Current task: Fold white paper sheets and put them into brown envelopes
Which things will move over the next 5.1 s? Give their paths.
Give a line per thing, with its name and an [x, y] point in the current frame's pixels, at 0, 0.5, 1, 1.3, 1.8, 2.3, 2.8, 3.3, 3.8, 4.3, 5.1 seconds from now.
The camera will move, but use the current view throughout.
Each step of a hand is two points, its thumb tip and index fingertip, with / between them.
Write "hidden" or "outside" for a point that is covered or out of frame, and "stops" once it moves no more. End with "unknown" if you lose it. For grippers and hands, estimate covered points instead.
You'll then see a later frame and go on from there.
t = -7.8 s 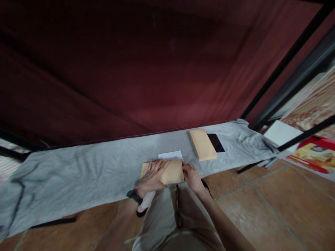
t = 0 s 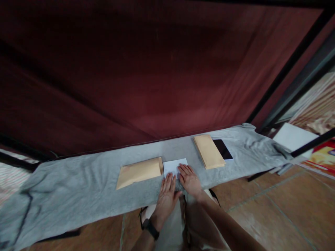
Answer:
folded white paper sheet: [176, 168] [175, 168] [177, 169] [183, 170] stops
left hand: [180, 193]/[178, 177] [177, 191]/[171, 177] [178, 191]/[172, 178] [185, 193]/[181, 181] [186, 180]/[183, 169] [185, 177]/[183, 165] [186, 178]/[186, 165] [188, 185]/[183, 170] [189, 188]/[181, 172] [180, 182]/[180, 170] [178, 178]/[174, 166]
right hand: [180, 176]/[177, 168] [185, 173]/[183, 164] [188, 167]/[187, 167] [193, 169]/[192, 167] [194, 170]/[194, 164] [194, 169]/[194, 162] [185, 173]/[182, 166] [188, 174]/[187, 164] [191, 174]/[192, 164] [183, 176]/[180, 166] [192, 174]/[193, 164]

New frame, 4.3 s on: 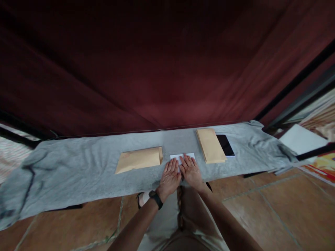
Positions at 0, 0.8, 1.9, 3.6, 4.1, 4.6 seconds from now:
brown paper envelope: [140, 159] [140, 159] [141, 159] [166, 187] [168, 190] [162, 177]
left hand: [178, 173]/[179, 161] [176, 169]/[173, 157] [147, 171]/[149, 148] [169, 198]/[183, 180] [163, 196]/[179, 180] [162, 183]/[173, 170]
right hand: [182, 167]/[180, 158] [191, 166]/[193, 157] [193, 165]/[195, 158] unknown

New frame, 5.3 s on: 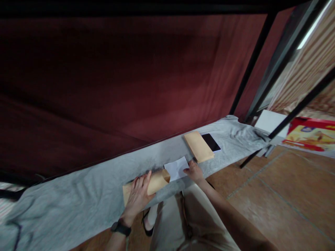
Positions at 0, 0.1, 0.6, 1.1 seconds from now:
right hand: [186, 170]/[187, 167] [187, 169]/[187, 168] [192, 168]/[191, 169] [189, 171]/[187, 174]

